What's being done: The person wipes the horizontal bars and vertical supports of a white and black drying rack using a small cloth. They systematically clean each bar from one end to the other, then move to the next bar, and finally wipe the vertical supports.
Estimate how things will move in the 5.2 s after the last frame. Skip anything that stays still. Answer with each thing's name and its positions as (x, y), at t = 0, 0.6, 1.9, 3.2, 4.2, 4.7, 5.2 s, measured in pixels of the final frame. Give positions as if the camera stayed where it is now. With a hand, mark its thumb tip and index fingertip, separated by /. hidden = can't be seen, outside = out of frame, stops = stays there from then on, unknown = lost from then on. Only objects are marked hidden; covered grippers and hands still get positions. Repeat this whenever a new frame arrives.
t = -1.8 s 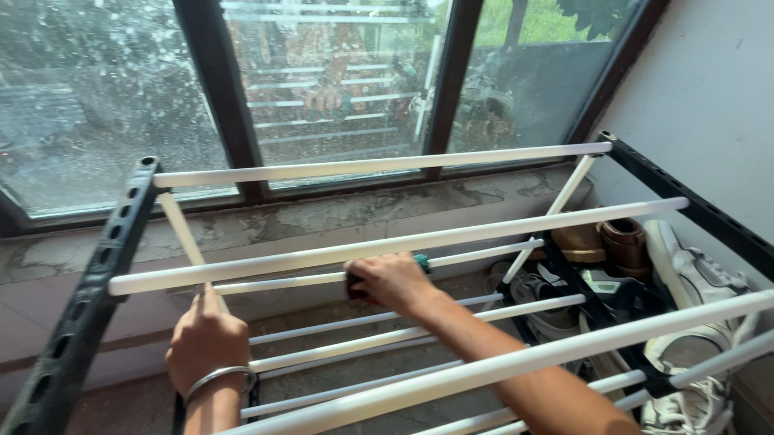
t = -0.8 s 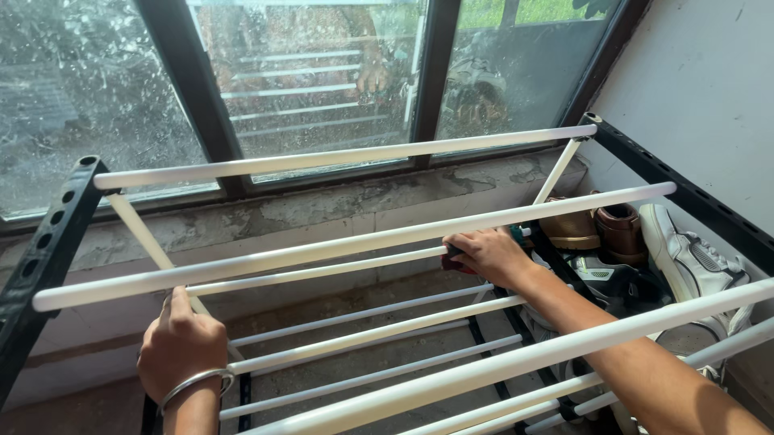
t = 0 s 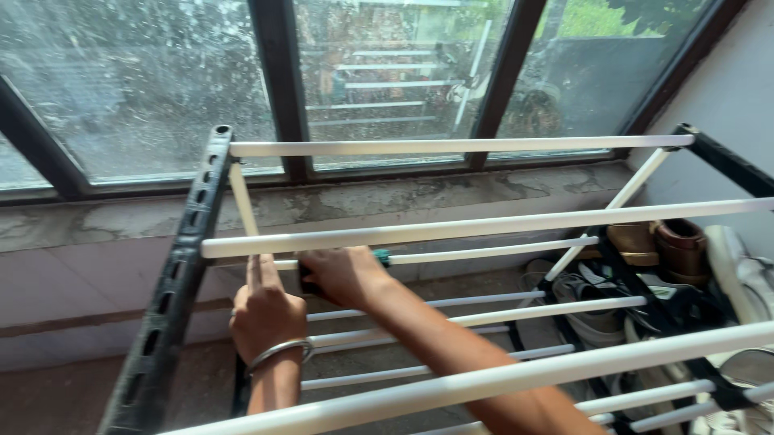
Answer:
small dark green and red cloth: (333, 271) (337, 283) (551, 251) (455, 250) (349, 267) (299, 275) (410, 265)
left hand: (274, 282)/(263, 257) (269, 286)/(254, 252) (270, 290)/(267, 259) (427, 279)/(423, 226) (375, 270)/(380, 256) (330, 277)/(328, 258) (435, 289)/(436, 249)
right hand: (306, 281)/(304, 256) (304, 276)/(315, 251) (538, 256)/(530, 235) (426, 263)/(419, 248) (514, 263)/(486, 241) (515, 258)/(490, 243) (497, 259)/(495, 259)

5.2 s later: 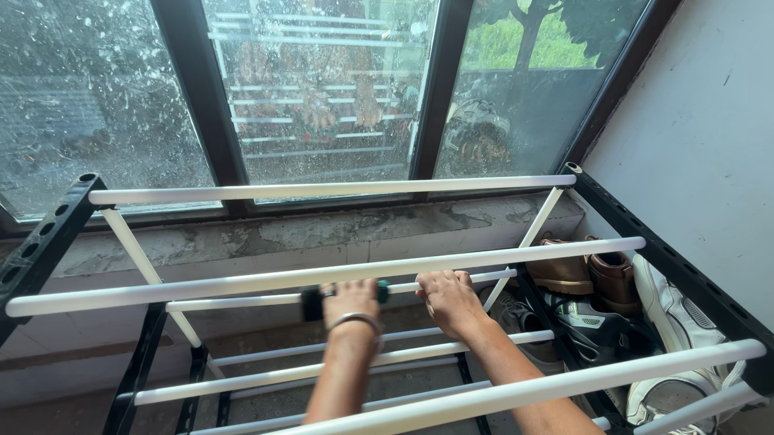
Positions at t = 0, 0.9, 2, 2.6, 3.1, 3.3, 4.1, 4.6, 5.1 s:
small dark green and red cloth: (339, 298) (386, 290) (373, 290) (406, 293) (459, 245) (564, 240) (539, 199) (529, 208) (522, 233)
left hand: (363, 323)/(366, 281) (405, 299)/(409, 267) (254, 343)/(251, 285) (261, 350)/(243, 282) (258, 341)/(238, 289) (328, 331)/(325, 271) (391, 325)/(384, 278) stops
right hand: (423, 291)/(422, 291) (430, 304)/(423, 261) (386, 296)/(376, 278) (422, 303)/(404, 271) (474, 265)/(469, 263) (568, 253)/(598, 260) (539, 200)/(554, 190) (532, 206)/(541, 202) (514, 247)/(522, 242)

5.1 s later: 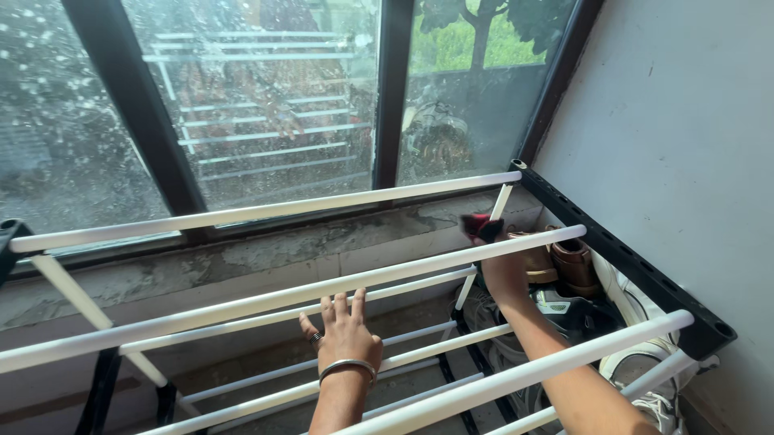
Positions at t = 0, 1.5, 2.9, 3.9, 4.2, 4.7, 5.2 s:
small dark green and red cloth: (484, 230) (59, 256) (95, 396) (193, 374) (102, 394) (100, 420) (99, 428)
left hand: (365, 338)/(357, 289) (137, 378)/(102, 370) (29, 373)/(55, 366) outside outside outside outside
right hand: (478, 244)/(485, 238) (63, 274)/(60, 251) (111, 416)/(69, 410) (189, 379)/(180, 368) (120, 397)/(86, 393) outside outside

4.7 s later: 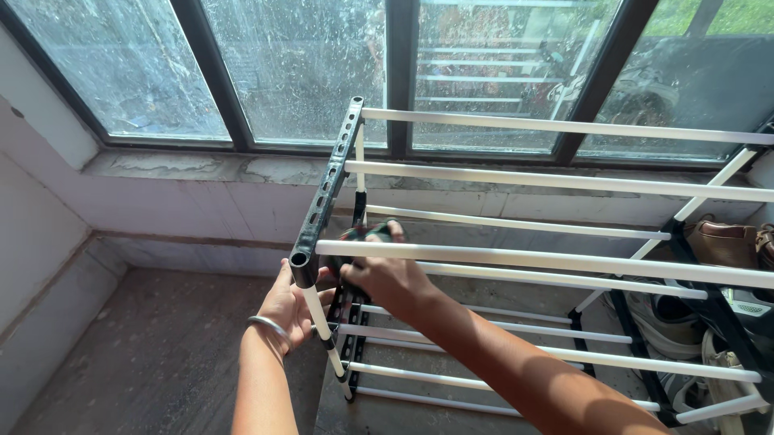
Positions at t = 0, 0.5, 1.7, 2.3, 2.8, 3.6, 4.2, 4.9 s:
small dark green and red cloth: (360, 251) (357, 257) (364, 207) (358, 292) (314, 302) (327, 339) (310, 320) (313, 344)
left hand: (284, 260)/(328, 275) (273, 257)/(330, 266) (303, 257)/(347, 268) (285, 264)/(307, 260) (274, 290)/(314, 272) (290, 279)/(332, 272) (273, 280)/(317, 283) (258, 287)/(286, 265)
right hand: (364, 280)/(341, 275) (359, 288)/(340, 281) (373, 208)/(354, 202) (363, 264)/(353, 256) (305, 288)/(311, 255) (310, 329)/(319, 320) (289, 315)/(291, 294) (301, 347)/(303, 324)

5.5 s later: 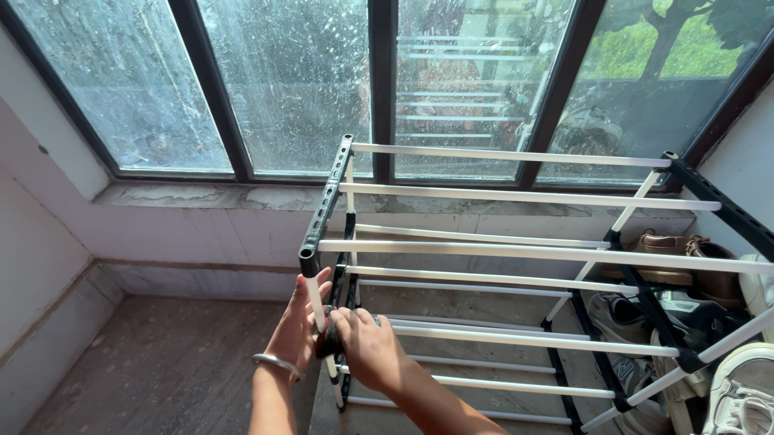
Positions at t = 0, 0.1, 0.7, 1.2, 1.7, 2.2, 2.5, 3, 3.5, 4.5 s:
small dark green and red cloth: (333, 335) (348, 331) (616, 346) (396, 337) (454, 331) (463, 298) (513, 272) (545, 280) (546, 316) (400, 238)
white and black rack: (496, 280) (496, 280) (480, 277) (483, 283) (490, 278) (510, 254) (506, 236) (483, 225) (479, 263) (486, 272)
left hand: (298, 278)/(326, 269) (301, 279)/(327, 273) (308, 290)/(325, 295) (314, 294)/(330, 298) (312, 275)/(324, 276) (292, 210)/(325, 205) (269, 253)/(232, 269) (266, 257)/(225, 243) (322, 241)/(274, 217) (257, 257)/(296, 232)
right hand: (349, 340)/(335, 311) (366, 337)/(350, 308) (615, 361)/(600, 344) (380, 331)/(380, 320) (454, 333)/(442, 316) (468, 304)/(463, 280) (517, 281)/(516, 256) (536, 272)/(538, 255) (542, 306)/(547, 292) (390, 243)/(365, 234)

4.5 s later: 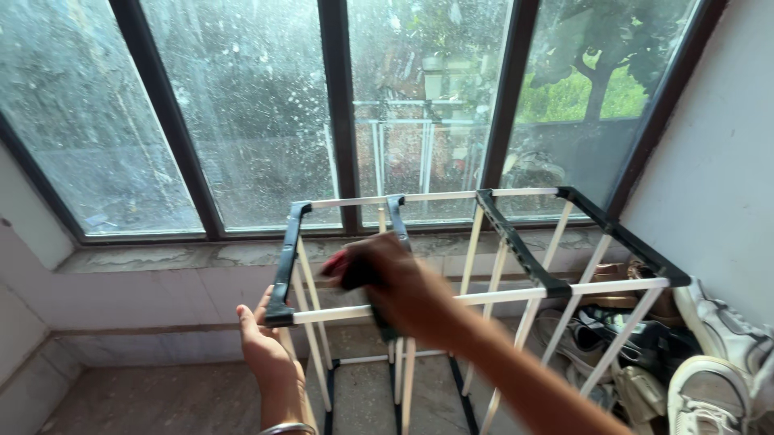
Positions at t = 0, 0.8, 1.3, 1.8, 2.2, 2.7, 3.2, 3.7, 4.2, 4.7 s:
small dark green and red cloth: (363, 275) (297, 243) (285, 276) (292, 217) (294, 243) (286, 300) (292, 238) (291, 207) (283, 239) (262, 304)
white and black rack: (447, 308) (440, 299) (441, 300) (434, 293) (436, 297) (435, 295) (427, 294) (422, 287) (426, 299) (434, 308)
left hand: (238, 309)/(273, 284) (235, 310)/(283, 297) (288, 309)/(233, 273) (286, 310)/(252, 272) (271, 288)/(235, 275) (253, 289)/(208, 282) (270, 299)/(217, 279) (275, 308)/(244, 273) (253, 302)/(237, 277) (236, 305)/(205, 290)
right hand: (354, 280)/(333, 275) (291, 238)/(290, 227) (286, 276)/(274, 279) (291, 213)/(289, 215) (285, 245)/(278, 250) (286, 301)/(268, 282) (300, 232)/(293, 231) (299, 203)/(296, 203) (278, 238)/(277, 244) (262, 312)/(254, 305)

